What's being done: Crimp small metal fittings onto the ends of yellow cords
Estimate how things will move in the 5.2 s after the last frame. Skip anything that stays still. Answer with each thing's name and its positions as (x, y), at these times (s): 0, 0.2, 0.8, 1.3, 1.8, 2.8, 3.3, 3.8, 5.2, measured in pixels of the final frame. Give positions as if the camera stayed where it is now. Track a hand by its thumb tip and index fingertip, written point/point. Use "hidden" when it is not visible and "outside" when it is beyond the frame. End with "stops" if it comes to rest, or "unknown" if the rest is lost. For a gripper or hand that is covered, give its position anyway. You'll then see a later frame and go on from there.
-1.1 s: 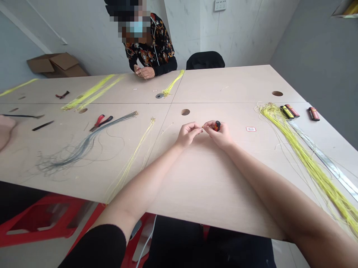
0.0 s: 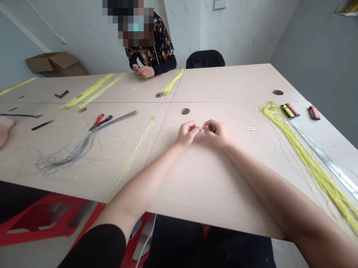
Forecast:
left hand: (200, 129)/(198, 133) (200, 128)/(198, 132) (199, 127)/(197, 131) (200, 122)/(198, 126) (205, 124)/(203, 127) stops
right hand: (206, 130)/(204, 131) (206, 130)/(204, 130) (208, 126)/(207, 128) (208, 119)/(211, 131) (207, 122)/(210, 135) (206, 127)/(212, 135) (206, 128)/(211, 135) (205, 127)/(211, 134) (206, 122)/(211, 129)

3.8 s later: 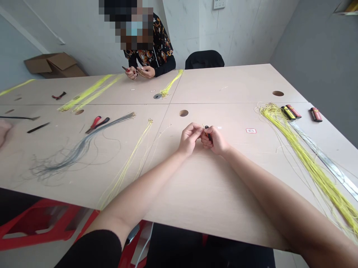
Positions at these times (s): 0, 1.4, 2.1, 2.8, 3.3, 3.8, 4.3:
black and orange lighter: (209, 134) (214, 126) (220, 125) (221, 124) (215, 126) (222, 123) (223, 121)
yellow cord with metal fitting: (203, 129) (202, 129) (203, 129) (203, 129) (202, 130) (214, 141) (225, 160)
left hand: (203, 128)/(201, 133) (202, 126)/(199, 131) (203, 129)/(201, 133) (203, 129)/(202, 132) (203, 127)/(200, 131) (207, 142)/(213, 143) (217, 155)/(219, 158)
right hand: (203, 131)/(209, 138) (205, 126)/(210, 132) (205, 126)/(206, 130) (207, 126)/(207, 127) (205, 130)/(209, 133) (215, 130)/(216, 129) (214, 128)/(216, 127)

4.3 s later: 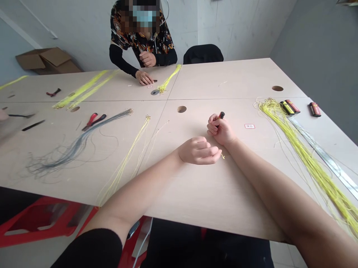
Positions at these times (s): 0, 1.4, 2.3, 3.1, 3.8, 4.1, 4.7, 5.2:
black and orange lighter: (221, 117) (206, 131) (207, 129) (206, 130) (206, 130) (209, 129) (218, 120) (217, 120)
yellow cord with metal fitting: (223, 156) (200, 124) (200, 123) (200, 123) (200, 123) (199, 122) (200, 125) (200, 124)
left hand: (215, 151)/(217, 154) (200, 122)/(198, 124) (201, 124)/(200, 126) (202, 124)/(200, 128) (202, 124)/(200, 127) (200, 122)/(198, 126) (200, 125)/(198, 129) (200, 124)/(199, 129)
right hand: (212, 124)/(214, 123) (201, 127)/(207, 136) (201, 126)/(207, 132) (202, 126)/(207, 132) (201, 126)/(207, 132) (203, 120)/(208, 130) (202, 122)/(204, 126) (203, 122)/(204, 126)

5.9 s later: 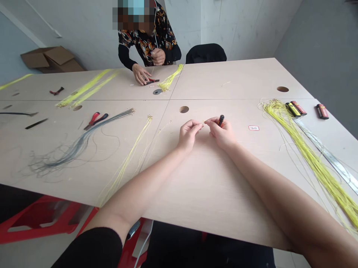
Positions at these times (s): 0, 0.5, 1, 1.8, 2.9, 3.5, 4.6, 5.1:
black and orange lighter: (221, 121) (221, 121) (219, 122) (220, 122) (233, 115) (297, 92) hidden outside
yellow cord with metal fitting: (204, 124) (203, 124) (204, 125) (207, 121) (222, 131) (258, 113) hidden (348, 90)
left hand: (202, 124)/(200, 128) (202, 125)/(200, 129) (202, 125)/(200, 129) (202, 127)/(204, 128) (223, 155)/(218, 155) (224, 160)/(221, 158) (222, 157)/(221, 157) (222, 157)/(221, 158)
right hand: (207, 121)/(206, 125) (206, 123)/(206, 125) (205, 123)/(205, 127) (207, 118)/(209, 122) (222, 111)/(225, 116) (274, 88)/(283, 93) unknown

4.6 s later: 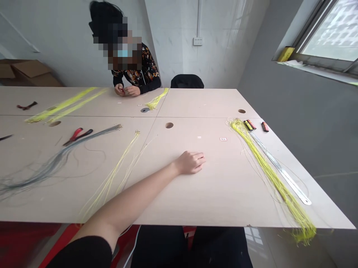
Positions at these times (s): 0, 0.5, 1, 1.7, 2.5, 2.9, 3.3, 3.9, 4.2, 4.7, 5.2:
black and orange lighter: hidden (281, 113) (238, 117) (211, 132) (206, 136) (206, 135) (212, 131) (203, 139) (200, 142) stops
yellow cord with metal fitting: hidden (267, 115) (233, 120) hidden hidden hidden hidden hidden hidden hidden hidden
yellow cord with metal fitting: hidden hidden hidden hidden (143, 146) (144, 144) (177, 135) (188, 141) (189, 144) (190, 144) (192, 143)
left hand: (200, 163)/(201, 164) (200, 163)/(200, 165) (201, 164)/(201, 165) (170, 152)/(168, 152) (141, 151)/(143, 151) (141, 146)/(142, 147) (174, 136)/(176, 136) (186, 143)/(188, 143) (187, 143)/(188, 144) (189, 143)/(189, 146) (190, 143)/(190, 144)

